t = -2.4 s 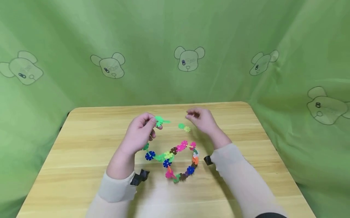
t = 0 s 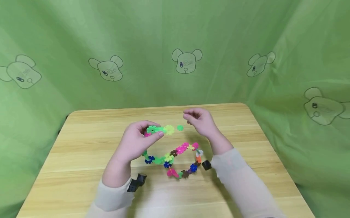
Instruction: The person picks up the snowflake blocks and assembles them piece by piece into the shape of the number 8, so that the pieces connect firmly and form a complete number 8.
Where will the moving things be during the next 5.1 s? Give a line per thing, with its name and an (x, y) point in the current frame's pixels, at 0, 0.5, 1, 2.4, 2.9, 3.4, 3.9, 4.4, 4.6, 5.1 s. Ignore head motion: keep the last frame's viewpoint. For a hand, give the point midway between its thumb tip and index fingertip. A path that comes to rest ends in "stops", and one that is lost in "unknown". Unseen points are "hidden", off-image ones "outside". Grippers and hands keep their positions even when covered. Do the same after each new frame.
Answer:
multicolored snowflake block chain: (170, 157) (168, 159) (175, 162) (177, 155) (178, 151) (176, 150) (174, 152) (172, 154) (171, 154) (169, 154)
yellow snowflake block: (170, 130) (163, 131) (160, 129) (156, 131) (157, 133) (161, 137) (161, 141) (159, 144) stops
green snowflake block: (180, 128) (181, 129) (187, 122) (163, 131) (165, 134) (169, 140) (169, 144) (166, 146) (166, 147) hidden
left hand: (171, 129) (170, 133) (167, 130) (163, 132) (168, 134) (173, 140) (174, 144) (174, 148) stops
right hand: (191, 116) (189, 129) (196, 122) (195, 146) (189, 146) (185, 144) (184, 145) (181, 148) (180, 149) (178, 150)

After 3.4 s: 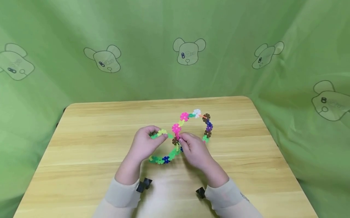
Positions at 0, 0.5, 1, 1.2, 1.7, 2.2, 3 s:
multicolored snowflake block chain: (177, 145) (175, 147) (173, 149) (172, 149) (170, 149) (170, 150) (174, 128)
yellow snowflake block: (162, 133) (161, 137) (160, 139) (160, 140) (158, 140) (160, 142) (187, 118)
green snowflake block: (170, 136) (170, 140) (167, 142) (167, 143) hidden hidden hidden
left hand: (174, 135) (175, 139) (175, 143) (175, 144) (175, 145) (177, 144) (175, 125)
right hand: (187, 139) (185, 140) (182, 143) (182, 144) (179, 145) (179, 146) (185, 131)

